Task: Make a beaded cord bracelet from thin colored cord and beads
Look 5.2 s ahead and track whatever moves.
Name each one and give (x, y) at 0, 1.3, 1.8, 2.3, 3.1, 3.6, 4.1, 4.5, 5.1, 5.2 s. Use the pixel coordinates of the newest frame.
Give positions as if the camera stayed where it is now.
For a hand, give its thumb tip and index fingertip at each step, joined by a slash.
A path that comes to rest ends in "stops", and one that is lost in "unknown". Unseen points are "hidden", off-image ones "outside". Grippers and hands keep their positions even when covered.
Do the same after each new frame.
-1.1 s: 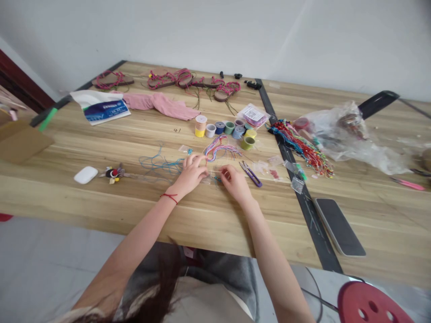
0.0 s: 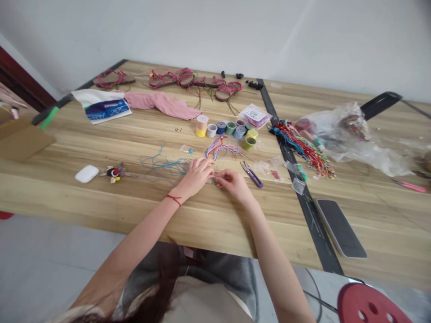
thin beading cord: (213, 176) (214, 173) (216, 171) (215, 171) (218, 168) (220, 166) (223, 168) (222, 169) (218, 172) (218, 173)
left hand: (214, 175)/(213, 176) (212, 175)/(212, 174) (213, 173)/(212, 171) (214, 174)/(214, 174) (213, 170)/(212, 171) (214, 167)/(211, 166) (216, 168)/(210, 171) (218, 172)/(215, 172) (219, 175)/(215, 170) (220, 175)/(215, 171)
right hand: (214, 178)/(215, 179) (219, 174)/(219, 176) (220, 173)/(218, 174) (218, 174)/(216, 175) (223, 170)/(222, 171) (227, 167)/(228, 168) (231, 165)/(232, 169) (226, 167)/(227, 169) (220, 174)/(219, 177) (220, 175)/(219, 176)

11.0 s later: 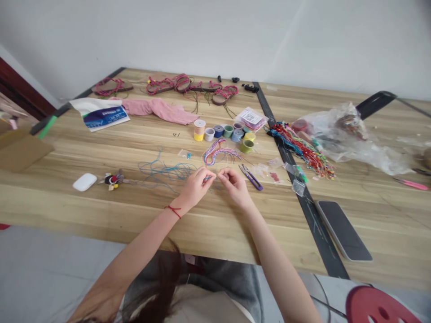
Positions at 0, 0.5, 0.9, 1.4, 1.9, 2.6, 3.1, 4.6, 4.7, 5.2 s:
right hand: (218, 175)/(219, 177) (221, 171)/(222, 175) (225, 176)/(228, 179) (227, 178)/(228, 174) (231, 173)/(228, 170) (241, 173)/(242, 176) (219, 178)/(217, 178) (221, 178)/(220, 180) (221, 178)/(219, 180) (225, 173)/(225, 175)

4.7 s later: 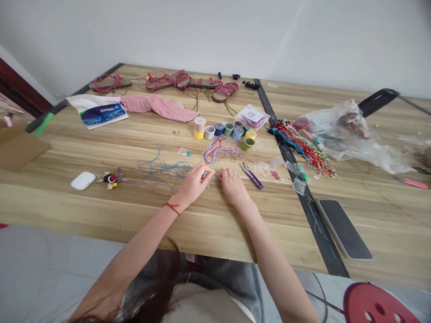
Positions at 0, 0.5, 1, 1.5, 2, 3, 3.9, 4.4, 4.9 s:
thin beading cord: (215, 172) (216, 172) (215, 172) (217, 173) (218, 174) (218, 174) (220, 175) (223, 176) (225, 184)
tiny bead: hidden hidden (217, 172) (218, 175) (220, 174) (220, 176) (221, 176) (223, 176) (226, 184)
left hand: (211, 173)/(212, 175) (211, 174)/(212, 175) (212, 173)/(212, 175) (213, 176)/(215, 176) (214, 177)/(216, 175) (215, 178)/(218, 176) (214, 183)/(220, 176) (218, 181)/(222, 177) (222, 186)/(224, 185)
right hand: (221, 177)/(220, 178) (226, 171)/(226, 174) (220, 177)/(218, 170) (220, 181)/(217, 167) (221, 176)/(219, 177) (221, 178)/(216, 177) (222, 177)/(218, 178) (224, 179)/(219, 180) (226, 185)/(223, 188)

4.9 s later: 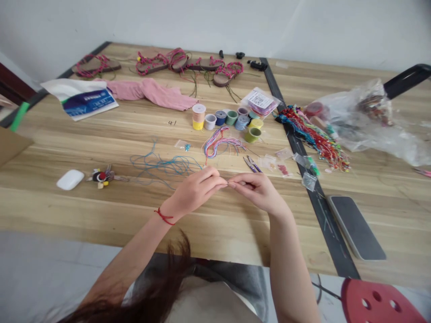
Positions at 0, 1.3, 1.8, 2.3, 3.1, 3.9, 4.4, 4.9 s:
thin beading cord: (228, 183) (222, 173) (222, 173) (222, 173) (222, 173) (220, 172) stops
left hand: (223, 186)/(226, 185) (225, 174)/(222, 181) (220, 175)/(219, 175) (217, 177)/(222, 174) (215, 176)/(220, 175) (215, 172)/(217, 173) (213, 171)/(215, 171) (213, 170)/(215, 170)
right hand: (229, 185)/(224, 187) (225, 175)/(220, 171) (225, 175)/(221, 176) (223, 175)/(219, 178) (223, 175)/(219, 177) (230, 170)/(232, 165) (223, 176)/(224, 165) (223, 173)/(222, 167)

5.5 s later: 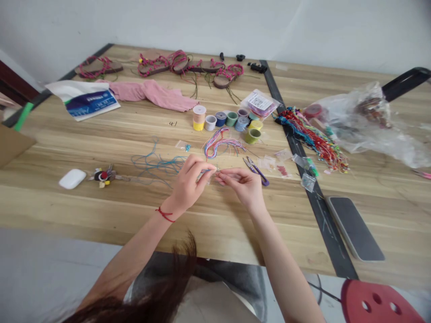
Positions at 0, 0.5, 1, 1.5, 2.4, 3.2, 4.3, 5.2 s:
thin beading cord: (218, 170) (218, 170) (219, 170) (220, 170) (226, 182) (226, 187) stops
left hand: (212, 170)/(214, 170) (212, 170)/(215, 169) (213, 170)/(215, 170) (212, 170)/(214, 170) (216, 188)/(224, 180) (213, 192)/(221, 192) (213, 193)/(220, 190) (211, 191)/(220, 186)
right hand: (220, 176)/(221, 172) (220, 176)/(220, 170) (222, 171)/(225, 174) (226, 171)/(230, 178) (231, 183)/(233, 188) (233, 190)/(235, 194) (232, 190)/(236, 194) (229, 182)/(228, 184)

